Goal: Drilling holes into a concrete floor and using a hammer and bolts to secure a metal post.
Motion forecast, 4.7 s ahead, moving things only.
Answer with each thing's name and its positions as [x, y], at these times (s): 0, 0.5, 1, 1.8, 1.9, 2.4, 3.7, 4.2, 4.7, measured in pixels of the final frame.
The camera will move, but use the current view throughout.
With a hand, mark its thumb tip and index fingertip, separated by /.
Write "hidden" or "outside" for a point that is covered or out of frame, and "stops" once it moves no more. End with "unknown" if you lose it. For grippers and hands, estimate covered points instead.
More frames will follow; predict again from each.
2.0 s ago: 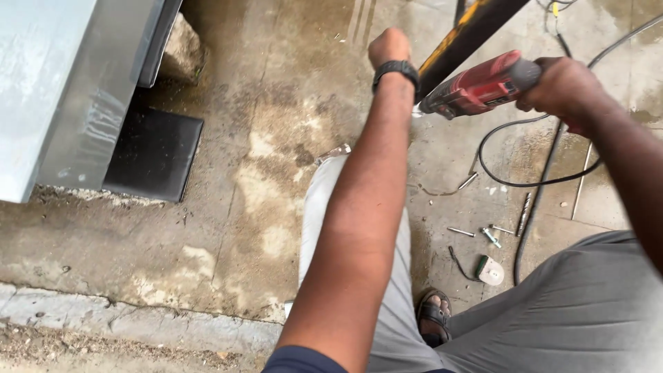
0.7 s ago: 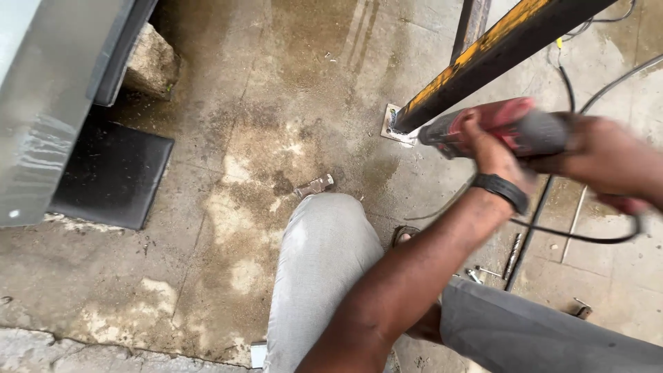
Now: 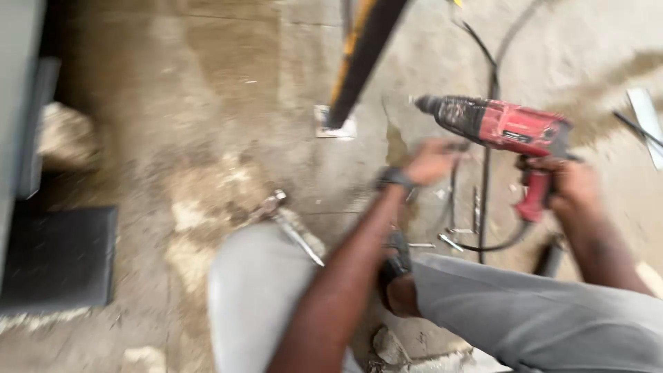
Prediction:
red and black corded hammer drill: [502, 124] [469, 141] [483, 137] stops
small sledgehammer with metal handle: [290, 230] [290, 230] [290, 230] [287, 232] [285, 224] [317, 192] [430, 186] [448, 132] [432, 154]
steel anchor bolt: [398, 191] [400, 179] [385, 173] hidden hidden hidden hidden [340, 131] [339, 132]
left hand: [458, 157]/[464, 141] [393, 193]/[389, 190] [371, 183]/[370, 183] [192, 233]/[188, 230] [204, 235]/[198, 233] [281, 248]/[281, 246] [350, 217]/[351, 216] [338, 138]/[333, 134] [339, 140]/[335, 136]
right hand: [535, 162]/[534, 152] [491, 181]/[491, 177] [444, 201]/[450, 189] [311, 266]/[312, 251] [311, 258]/[311, 247] [343, 222]/[339, 210] [436, 243]/[438, 233] [439, 204]/[440, 194] [429, 223]/[431, 213]

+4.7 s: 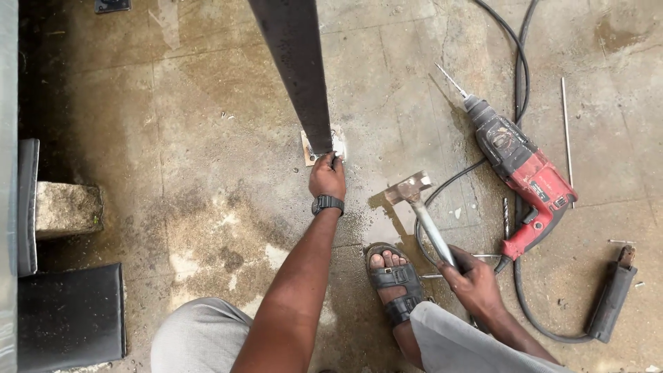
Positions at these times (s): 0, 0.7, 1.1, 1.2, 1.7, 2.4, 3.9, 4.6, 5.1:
small sledgehammer with metal handle: [426, 222] [388, 181] [402, 180] [396, 185] [370, 171] [383, 158] [552, 224] [596, 198] [513, 83]
left hand: [340, 159]/[334, 154] [350, 173]/[337, 156] [355, 180]/[336, 157] [356, 181]/[336, 156] [357, 183]/[339, 155] [294, 173]/[288, 160] [291, 51]/outside [290, 45]/outside [299, 48]/[283, 2]
right hand: [442, 265]/[446, 247] [398, 212]/[396, 215] [401, 210]/[408, 214] [400, 210]/[406, 214] [381, 198]/[393, 192] [398, 196]/[398, 192] [522, 233]/[478, 206] [437, 179]/[435, 182] [471, 176]/[470, 182]

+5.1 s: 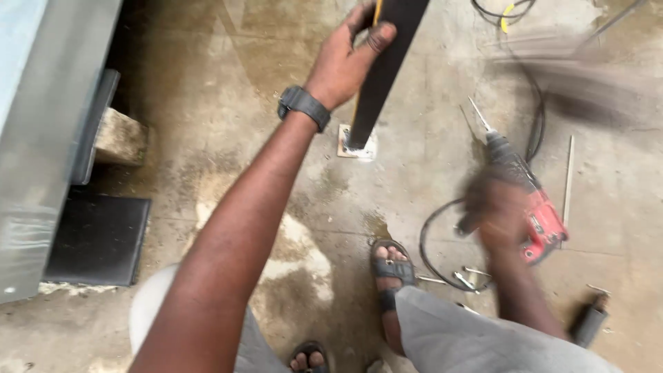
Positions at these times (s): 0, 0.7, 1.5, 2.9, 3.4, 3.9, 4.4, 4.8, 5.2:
small sledgehammer with metal handle: [554, 114] [603, 203] [587, 247] [440, 176] [426, 163] [602, 177] [454, 157] [623, 212] [442, 167]
left hand: [397, 34]/outside [392, 35]/[379, 1] [395, 38]/[382, 6] [408, 44]/[395, 11] [406, 35]/[397, 17] [404, 33]/[395, 13] [406, 37]/[391, 1] [400, 37]/[385, 5] [400, 35]/[386, 7]
right hand: [499, 192]/[496, 200] [498, 196]/[495, 189] [500, 212]/[490, 211] [427, 211]/[439, 212] [426, 199]/[423, 215] [473, 201]/[468, 214] [455, 183]/[447, 201] [600, 199]/[557, 207] [449, 198]/[441, 221]

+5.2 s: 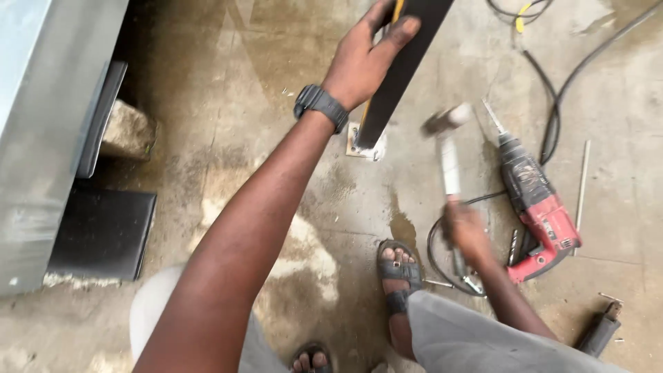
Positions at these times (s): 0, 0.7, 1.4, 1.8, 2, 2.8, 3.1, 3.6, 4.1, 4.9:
red and black corded hammer drill: [537, 203] [537, 203] [537, 203] [537, 203] [537, 203] [537, 203] [537, 203] [537, 203] [537, 203] [571, 186]
small sledgehammer with metal handle: [449, 161] [427, 156] [469, 148] [410, 176] [413, 185] [338, 243] stops
left hand: [413, 19]/outside [415, 29]/outside [413, 19]/outside [420, 24]/outside [421, 20]/outside [345, 115]/[344, 125] [330, 121]/[332, 132] [343, 119]/[351, 132] [375, 221]/[362, 203] [343, 212]/[326, 214]
right hand: [455, 193]/[445, 216] [441, 194]/[437, 214] [454, 195]/[448, 216] [417, 207]/[426, 218] [418, 214]/[418, 233] [376, 246]/[372, 244] [414, 231]/[403, 238] [434, 245]/[422, 250] [486, 250]/[502, 248] [582, 242]/[581, 233]

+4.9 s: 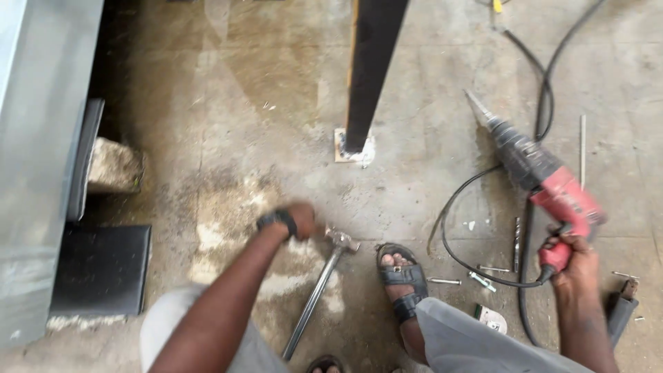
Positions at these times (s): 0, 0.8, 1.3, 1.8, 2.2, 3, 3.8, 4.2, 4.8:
red and black corded hammer drill: [545, 180] [466, 121] [402, 96] [398, 98] [384, 65] [376, 61] [376, 67] [379, 73] [380, 75]
left hand: [327, 232]/[311, 236] [392, 122]/[407, 107] [379, 69]/[398, 54] [385, 66]/[389, 67] [345, 108]/[356, 89] outside/[402, 4] [391, 1]/[400, 29] [387, 8]/[397, 22] [388, 15]/[396, 29]
right hand: [563, 233]/[562, 224] [545, 143]/[572, 110] [461, 126]/[484, 57] [443, 118]/[446, 57] [430, 66]/outside [412, 64]/[416, 51] [423, 69]/[421, 52] [432, 65]/[425, 44] [432, 67]/[426, 46]

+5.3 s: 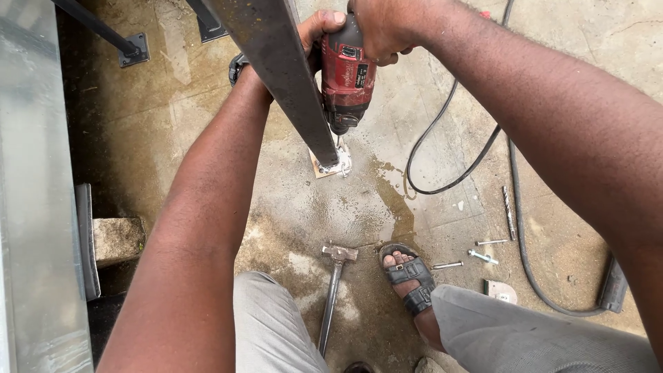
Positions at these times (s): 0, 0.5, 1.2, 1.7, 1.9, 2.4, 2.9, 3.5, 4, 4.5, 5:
left hand: [337, 19]/[351, 28] [340, 19]/[355, 27] [342, 17]/[362, 35] [339, 22]/[357, 38] [337, 22]/[353, 41] [335, 24]/[353, 33] [336, 25]/[352, 35] [335, 25]/[348, 32] [336, 28]/[348, 39] [338, 26]/[352, 37] [340, 30]/[353, 39]
right hand: [395, 57]/[384, 36] [404, 54]/[394, 38] [404, 54]/[393, 40] [403, 56]/[394, 44] [400, 55]/[394, 46] [396, 60]/[390, 51] [398, 61]/[392, 52] [399, 60]/[392, 48] [399, 59]/[394, 48] [400, 65]/[392, 55] [402, 61]/[396, 54]

